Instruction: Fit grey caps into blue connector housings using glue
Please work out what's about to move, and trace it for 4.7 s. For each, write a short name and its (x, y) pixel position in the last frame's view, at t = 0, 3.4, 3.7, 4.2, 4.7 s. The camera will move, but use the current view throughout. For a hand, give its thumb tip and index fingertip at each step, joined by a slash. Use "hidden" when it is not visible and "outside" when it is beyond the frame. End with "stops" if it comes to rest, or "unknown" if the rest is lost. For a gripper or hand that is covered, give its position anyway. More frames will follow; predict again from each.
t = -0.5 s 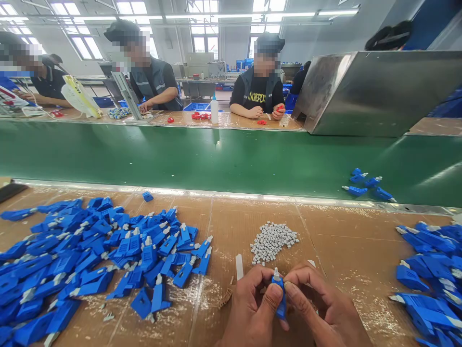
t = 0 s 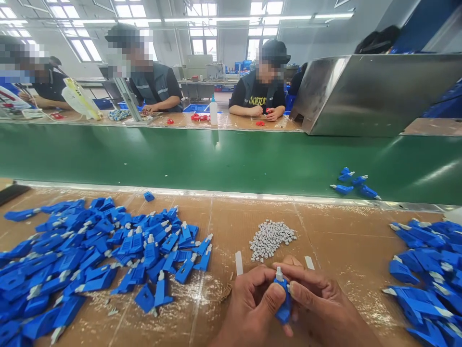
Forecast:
blue connector housing with white tip: hidden hidden (367, 335) (285, 295) (285, 298)
left hand: (284, 287)/(298, 295) (348, 314)/(343, 304) (388, 317)/(362, 327) (300, 287)/(290, 279) (292, 286)/(291, 286)
right hand: (291, 285)/(274, 272) (434, 285)/(435, 306) outside outside outside

